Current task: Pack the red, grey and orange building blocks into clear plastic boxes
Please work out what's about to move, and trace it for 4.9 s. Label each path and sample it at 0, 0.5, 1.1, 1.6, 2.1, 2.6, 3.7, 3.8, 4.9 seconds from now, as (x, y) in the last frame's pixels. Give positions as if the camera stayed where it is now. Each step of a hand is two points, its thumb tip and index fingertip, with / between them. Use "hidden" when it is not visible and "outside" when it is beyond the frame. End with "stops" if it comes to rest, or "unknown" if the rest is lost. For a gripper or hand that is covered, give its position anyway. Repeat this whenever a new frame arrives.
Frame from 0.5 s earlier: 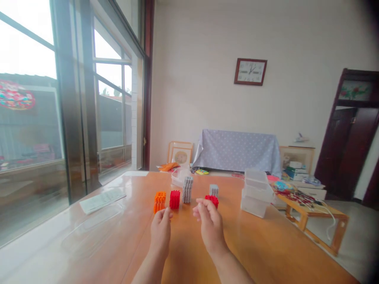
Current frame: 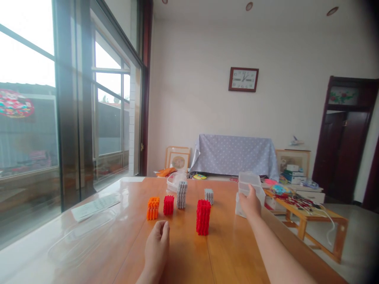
clear plastic box with hinged lid: (251, 188) (253, 187) (202, 199) (174, 220) (176, 229) (179, 226) stops
left hand: (169, 224)/(169, 228) (172, 223)/(172, 230) (156, 221)/(160, 226) (152, 225)/(157, 233) (169, 228)/(170, 231) (175, 230)/(177, 231) (177, 230)/(179, 229) (177, 229)/(178, 224) (167, 202)/(168, 200)
right hand: (242, 193)/(250, 186) (243, 193)/(245, 191) (200, 216)/(205, 212) (175, 234)/(180, 233) (180, 233)/(183, 231) (185, 230)/(184, 220) (190, 229)/(189, 234) (190, 228)/(189, 232) (207, 204)/(203, 194)

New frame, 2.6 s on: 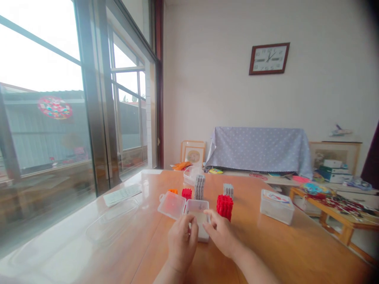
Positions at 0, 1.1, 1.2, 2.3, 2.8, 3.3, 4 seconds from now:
left hand: (194, 224)/(196, 224) (197, 224)/(198, 223) (196, 223)/(197, 218) (185, 195)/(186, 192) (197, 201)/(198, 199) (223, 192)/(225, 188) (229, 202)/(233, 193)
right hand: (205, 224)/(203, 214) (210, 224)/(209, 229) (210, 223)/(209, 227) (227, 199)/(223, 188) (242, 197)/(239, 199) (234, 206)/(236, 216) (235, 205)/(235, 214)

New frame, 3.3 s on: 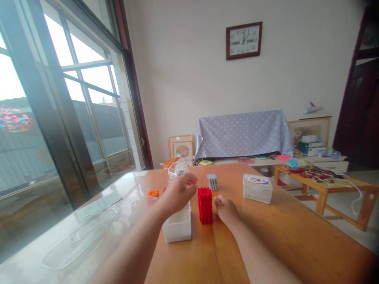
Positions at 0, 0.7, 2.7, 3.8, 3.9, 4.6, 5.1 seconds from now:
flat red block: (205, 191) (205, 189) (180, 213) (180, 212) (180, 212) hidden hidden
flat red block: hidden hidden (205, 193) (191, 189) (185, 194) (181, 212) (182, 210)
left hand: (195, 187)/(198, 183) (206, 196)/(210, 185) (179, 202)/(182, 203) (189, 196)/(191, 187) (183, 201)/(185, 192) (179, 215)/(179, 213) (180, 212)/(179, 217)

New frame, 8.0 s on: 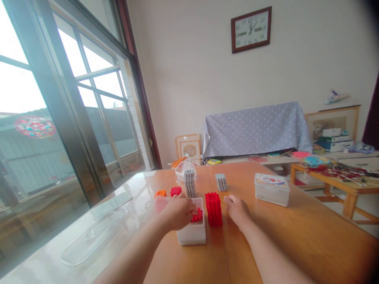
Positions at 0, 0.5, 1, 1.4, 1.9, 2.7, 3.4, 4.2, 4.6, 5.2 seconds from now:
flat red block: (212, 196) (212, 196) (212, 196) (207, 193) (193, 205) (193, 211) stops
left hand: (191, 214)/(196, 219) (191, 212)/(193, 215) (211, 202)/(210, 189) (206, 200)/(206, 189) (189, 211)/(192, 208) (189, 223)/(192, 210) (191, 223)/(192, 211) (192, 210)/(196, 208) (189, 211)/(192, 215) (174, 205)/(178, 204)
right hand: (226, 197)/(227, 207) (227, 197)/(227, 207) (227, 196)/(227, 206) (226, 196)/(227, 206) (226, 197)/(227, 207) (226, 197)/(227, 207) (226, 197)/(227, 207) (226, 197)/(227, 207) (226, 197)/(227, 207) (228, 191)/(227, 194)

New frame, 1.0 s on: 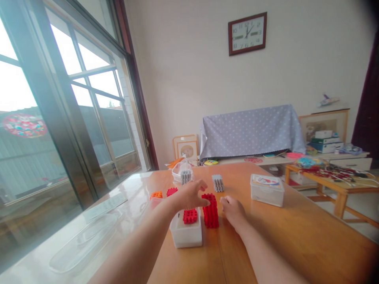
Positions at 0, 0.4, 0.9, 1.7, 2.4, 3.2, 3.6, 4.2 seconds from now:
flat red block: (208, 197) (203, 194) (190, 206) (189, 212) stops
left hand: (207, 204)/(207, 190) (202, 201)/(202, 191) (185, 213)/(188, 210) (185, 225)/(188, 212) (187, 226)/(188, 212) (188, 212)/(192, 210) (185, 213)/(189, 217) (170, 207)/(174, 206)
right hand: (223, 198)/(223, 208) (223, 197)/(223, 208) (223, 198)/(223, 208) (222, 198)/(223, 208) (222, 198)/(223, 208) (222, 198)/(223, 208) (223, 198)/(223, 208) (225, 192)/(224, 195)

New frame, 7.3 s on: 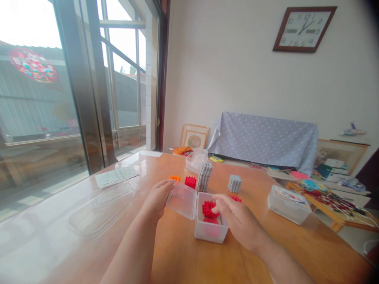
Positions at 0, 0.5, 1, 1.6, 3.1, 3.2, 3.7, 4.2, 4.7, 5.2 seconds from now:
flat red block: (235, 198) (235, 198) (235, 198) (235, 198) (213, 219) (213, 219) (207, 219) (210, 221) stops
left hand: (178, 185)/(179, 184) (177, 183)/(177, 183) (174, 181)/(170, 177) (179, 182)/(177, 177) (188, 187)/(190, 183) (189, 188)/(192, 184) (192, 188)/(194, 186) (195, 192)/(201, 188) (209, 190)/(209, 186) (223, 183)/(216, 193)
right hand: (220, 204)/(214, 203) (247, 196)/(244, 191) (248, 196)/(246, 194) (242, 205)/(240, 188) (226, 212)/(220, 209) (225, 213)/(218, 209) (209, 227)/(206, 209) (235, 206)/(229, 193) (262, 193)/(251, 192) (257, 194)/(245, 196)

